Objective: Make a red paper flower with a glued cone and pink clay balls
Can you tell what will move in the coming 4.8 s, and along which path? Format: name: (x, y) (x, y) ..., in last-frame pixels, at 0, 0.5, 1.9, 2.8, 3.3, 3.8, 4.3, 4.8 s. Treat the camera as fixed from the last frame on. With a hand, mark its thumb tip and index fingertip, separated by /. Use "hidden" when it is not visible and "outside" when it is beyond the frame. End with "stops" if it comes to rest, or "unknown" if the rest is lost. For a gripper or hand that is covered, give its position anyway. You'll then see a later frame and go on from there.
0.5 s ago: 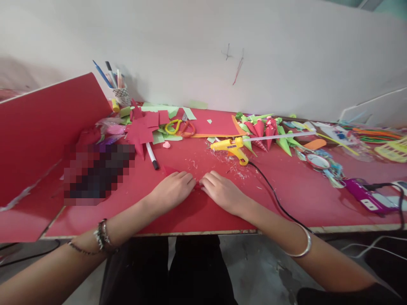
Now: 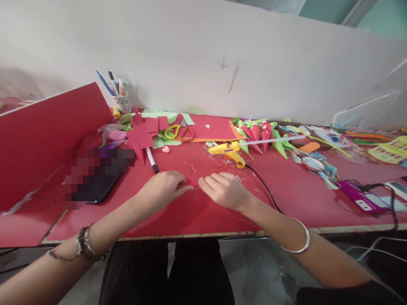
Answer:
red paper rolled around a thin stick: (193, 186) (192, 188) (193, 199) (188, 200) (186, 212) (189, 205) stops
left hand: (192, 187)/(181, 191) (195, 186)/(194, 201) (190, 199)/(182, 205) (188, 196)/(188, 216) (187, 206)/(179, 234) (182, 201)/(170, 213) (185, 201)/(175, 211) (188, 196)/(181, 212)
right hand: (206, 184)/(203, 183) (200, 188)/(198, 182) (196, 200)/(204, 207) (200, 196)/(201, 193) (196, 210)/(199, 202) (191, 208)/(205, 206) (202, 196)/(204, 201) (199, 197)/(200, 192)

